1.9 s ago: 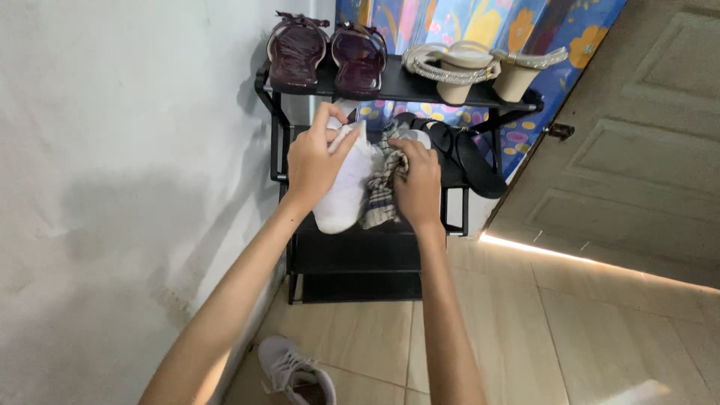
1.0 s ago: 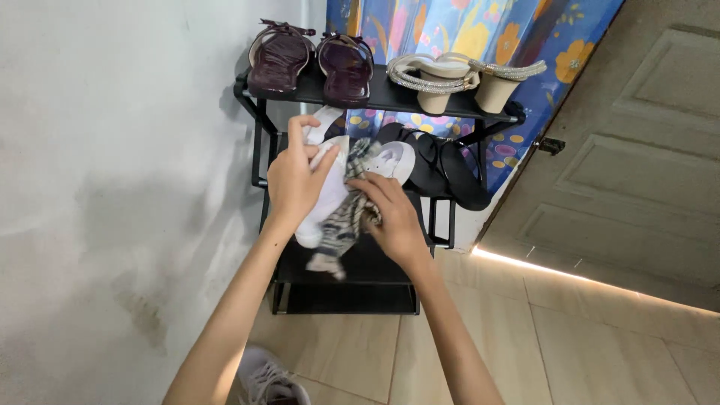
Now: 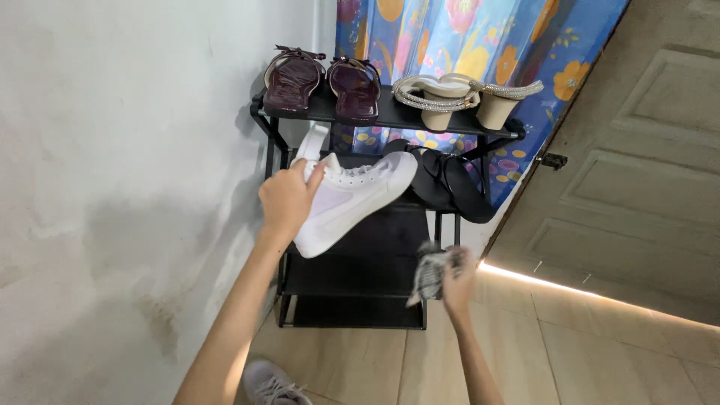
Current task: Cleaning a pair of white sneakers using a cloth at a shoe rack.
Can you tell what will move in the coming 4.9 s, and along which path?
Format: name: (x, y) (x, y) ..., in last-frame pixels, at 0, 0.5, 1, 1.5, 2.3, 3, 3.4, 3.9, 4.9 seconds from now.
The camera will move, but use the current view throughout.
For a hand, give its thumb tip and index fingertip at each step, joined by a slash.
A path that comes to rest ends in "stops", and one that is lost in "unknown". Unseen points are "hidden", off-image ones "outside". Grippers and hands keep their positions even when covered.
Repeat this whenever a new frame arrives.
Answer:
white high-top sneaker with strap: (349, 198) (349, 206) (347, 217) (349, 218) (357, 205) (342, 208) (346, 219) (346, 220) (336, 230)
checkered cloth: (432, 273) (346, 273) (343, 283) (349, 297) (332, 209) (383, 179) (390, 182) (385, 188) (359, 202)
left hand: (322, 165)/(306, 173) (332, 169)/(315, 172) (336, 168)/(320, 173) (334, 169)/(316, 177) (324, 168)/(309, 181) (341, 173)/(326, 178) stops
right hand: (449, 263)/(454, 247) (370, 254)/(370, 271) (369, 264)/(369, 279) (373, 281)/(367, 288) (338, 257)/(324, 227) (380, 225)/(369, 194) (397, 220)/(389, 192) (391, 208)/(394, 196) (357, 255)/(345, 227)

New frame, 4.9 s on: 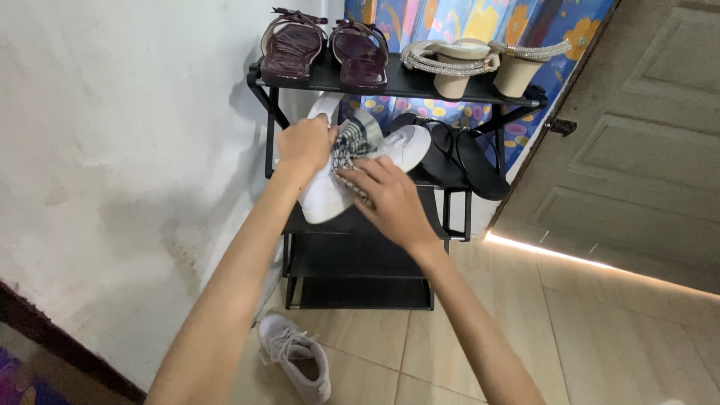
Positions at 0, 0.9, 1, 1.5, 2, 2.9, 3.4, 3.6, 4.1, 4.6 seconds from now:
white high-top sneaker with strap: (335, 186) (348, 175) (347, 176) (339, 181) (344, 181) (338, 191) (338, 187) (347, 178) stops
checkered cloth: (356, 146) (378, 144) (375, 143) (365, 138) (370, 139) (361, 152) (365, 147) (371, 136) (374, 138) (384, 137)
right hand: (355, 201)/(342, 171) (379, 175)/(369, 154) (378, 178)/(368, 154) (357, 191)/(345, 161) (368, 195)/(355, 164) (359, 206)/(344, 175) (361, 200)/(351, 174) (382, 184)/(373, 160) (387, 185)/(377, 162) (401, 180)/(396, 159)

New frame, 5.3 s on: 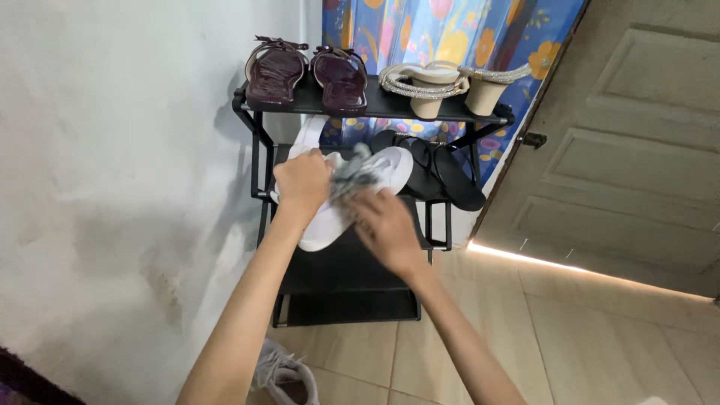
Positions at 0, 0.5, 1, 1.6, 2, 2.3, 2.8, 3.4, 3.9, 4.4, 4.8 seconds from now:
white high-top sneaker with strap: (335, 208) (366, 189) (357, 192) (334, 215) (341, 200) (337, 233) (382, 259) (357, 201) (319, 181) (314, 165) (323, 172)
checkered cloth: (354, 177) (341, 194) (334, 222) (353, 178) (404, 159) (414, 168) (410, 237) (425, 271) (428, 266) (429, 273) (424, 273)
left hand: (327, 160)/(316, 164) (329, 163)/(316, 167) (327, 161)/(313, 170) (331, 165)/(317, 167) (336, 175)/(324, 166) (342, 209)/(340, 201) (346, 211)/(348, 201) (338, 174)/(328, 168) (309, 145)/(300, 145) (305, 141)/(299, 145) (333, 176)/(312, 153)
right hand: (359, 227)/(348, 203) (355, 246)/(339, 228) (352, 258)/(324, 245) (371, 222)/(349, 200) (424, 185)/(409, 161) (440, 187)/(420, 167) (401, 229)/(389, 201) (441, 276)/(425, 257) (443, 257)/(437, 251) (444, 264)/(436, 255) (440, 266)/(430, 257)

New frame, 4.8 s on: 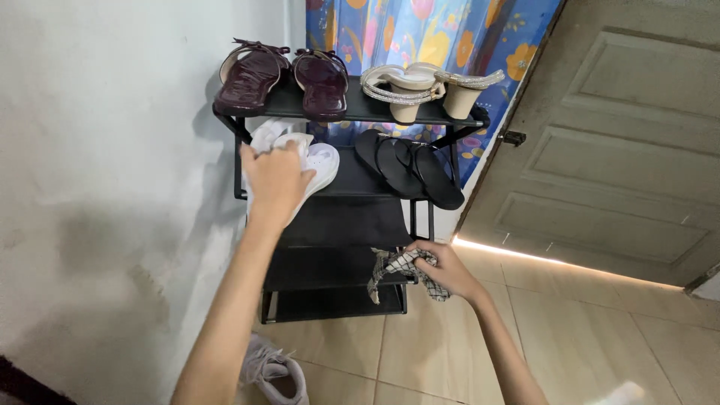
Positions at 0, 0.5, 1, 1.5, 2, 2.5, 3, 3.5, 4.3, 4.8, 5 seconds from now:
white high-top sneaker with strap: (302, 169) (285, 179) (295, 173) (319, 157) (263, 154) (262, 153) (259, 153) (272, 147) (266, 170) stops
checkered cloth: (403, 267) (398, 270) (386, 270) (387, 269) (390, 268) (384, 190) (397, 164) stops
left hand: (312, 173)/(291, 151) (261, 196)/(264, 159) (308, 196)/(299, 162) (348, 181)/(342, 151) (296, 171)/(294, 153) (296, 171)/(295, 159) (296, 164)/(291, 159) (299, 163)/(293, 159) (296, 207)/(288, 183) (269, 373)/(266, 346) (271, 372)/(267, 349)
right hand: (417, 260)/(408, 251) (411, 263)/(402, 256) (399, 262)/(390, 254) (398, 262)/(391, 255) (403, 262)/(394, 254) (405, 200)/(396, 185) (401, 191)/(402, 180) (391, 194)/(401, 181) stops

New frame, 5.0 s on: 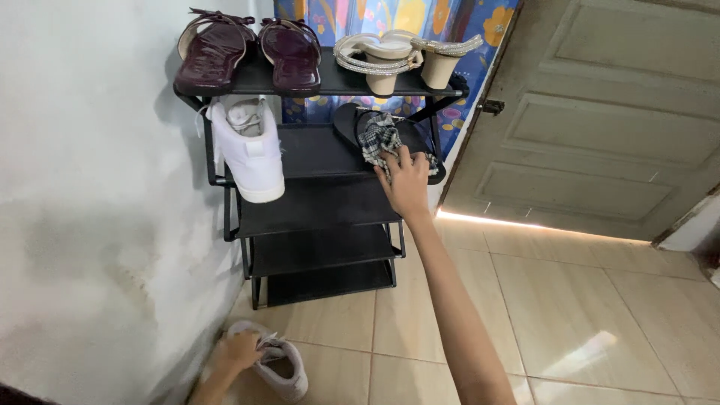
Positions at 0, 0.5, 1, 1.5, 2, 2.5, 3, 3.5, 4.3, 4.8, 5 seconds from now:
white lace-up sneaker: (273, 360) (279, 354) (305, 299) (300, 251) (307, 168) (307, 172) (299, 178) stops
checkered cloth: (380, 137) (380, 137) (380, 137) (377, 136) (375, 138) (376, 136) (379, 136) (344, 174) (365, 167) (369, 158) (338, 162)
left hand: (267, 354)/(262, 333) (273, 333)/(271, 333) (299, 265)/(308, 251) (274, 222)/(286, 203) (288, 150)/(302, 127) (309, 134)/(307, 128) (307, 138)/(308, 130) (304, 140)/(309, 137) (306, 144)/(312, 140) (307, 142)/(313, 139) (306, 142)/(312, 134)
right hand: (377, 168)/(382, 153) (377, 168)/(382, 152) (377, 167)/(382, 152) (377, 168)/(379, 152) (376, 169)/(378, 154) (374, 169)/(375, 152) (386, 163)/(385, 139) (332, 226)/(337, 198) (385, 190)/(401, 152) (394, 178)/(386, 155) (343, 203)/(328, 179)

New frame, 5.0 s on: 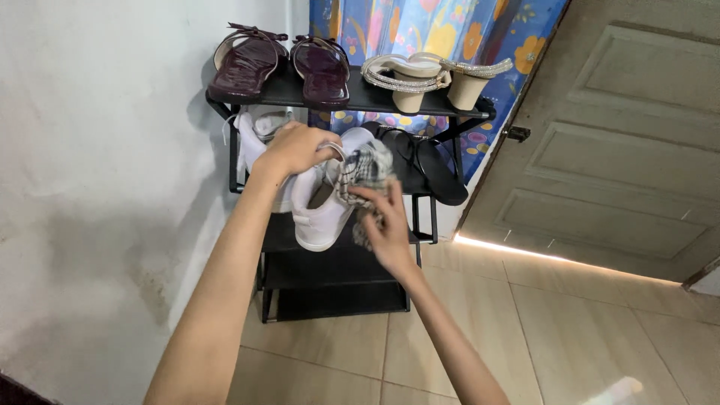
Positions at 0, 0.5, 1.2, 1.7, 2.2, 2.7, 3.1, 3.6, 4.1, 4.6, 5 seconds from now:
checkered cloth: (366, 175) (363, 183) (421, 183) (372, 188) (371, 191) (373, 181) (372, 181) (368, 189) (363, 193) (358, 204) (369, 186)
right hand: (368, 215)/(355, 192) (347, 211)/(355, 198) (423, 190)/(428, 181) (362, 214)/(369, 191) (361, 219)/(366, 199) (360, 216)/(367, 201) (359, 219)/(361, 199) (353, 227)/(355, 208) (350, 228)/(350, 210) (347, 237)/(346, 220) (358, 217)/(360, 199)

